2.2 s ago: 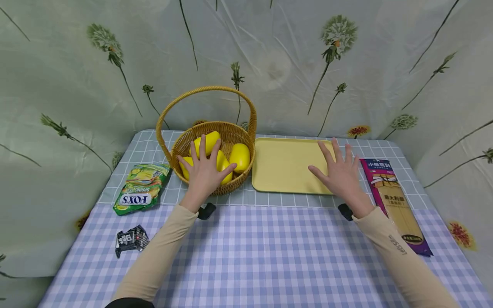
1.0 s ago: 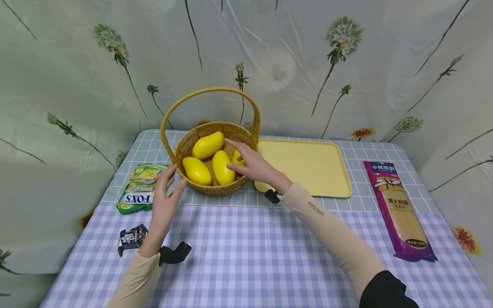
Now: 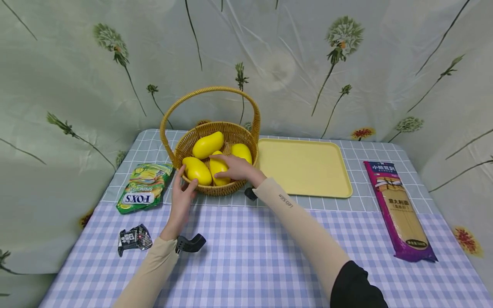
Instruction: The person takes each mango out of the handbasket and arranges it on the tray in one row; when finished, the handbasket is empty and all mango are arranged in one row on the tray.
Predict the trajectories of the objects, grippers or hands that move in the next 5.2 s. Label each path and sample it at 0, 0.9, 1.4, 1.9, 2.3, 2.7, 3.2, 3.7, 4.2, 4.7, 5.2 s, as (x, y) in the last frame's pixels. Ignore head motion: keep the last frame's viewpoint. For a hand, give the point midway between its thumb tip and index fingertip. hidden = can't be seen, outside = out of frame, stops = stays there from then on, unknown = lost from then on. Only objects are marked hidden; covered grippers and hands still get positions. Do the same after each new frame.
yellow mango: (220, 169) (222, 158) (258, 155) (278, 161) (271, 164) stops
yellow mango: (197, 171) (197, 171) (197, 171) (197, 171) (197, 171) (197, 171) (197, 171) (197, 171) (197, 170) (198, 171) (207, 165)
right hand: (209, 166) (218, 149) (254, 147) (277, 154) (269, 157) (269, 155) (273, 150) (227, 149) (195, 162) (191, 163) (201, 158)

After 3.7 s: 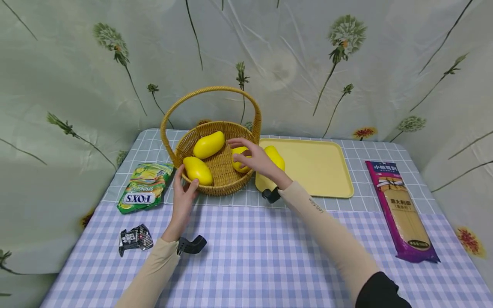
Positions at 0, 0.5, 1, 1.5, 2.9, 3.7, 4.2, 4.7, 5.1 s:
yellow mango: (198, 170) (197, 170) (199, 171) (208, 165) (297, 164) (293, 163) stops
right hand: (227, 149) (195, 162) (191, 163) (201, 158) (297, 155) (294, 156) (292, 156) (275, 143) (231, 148)

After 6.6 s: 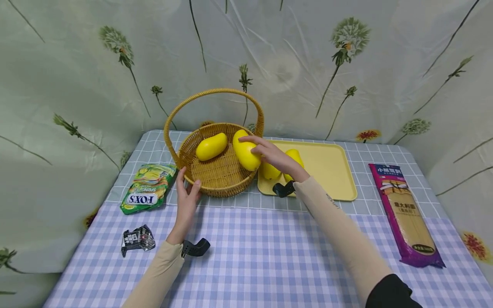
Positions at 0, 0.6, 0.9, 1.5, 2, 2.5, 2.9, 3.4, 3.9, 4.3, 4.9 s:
yellow mango: (246, 151) (298, 154) (317, 161) (316, 168) stops
right hand: (242, 145) (297, 147) (318, 152) (317, 159) (318, 159) (314, 152) (260, 143) (215, 132) (206, 140) (205, 145) (210, 150)

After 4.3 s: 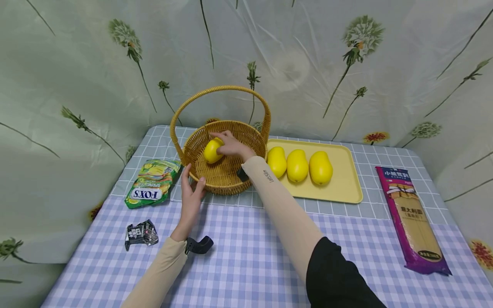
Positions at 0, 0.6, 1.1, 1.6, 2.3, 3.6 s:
yellow mango: (214, 151) (219, 150) (220, 154) (224, 158) (253, 152) (347, 173)
right hand: (211, 143) (215, 147) (214, 149) (217, 152) (248, 145) (345, 164)

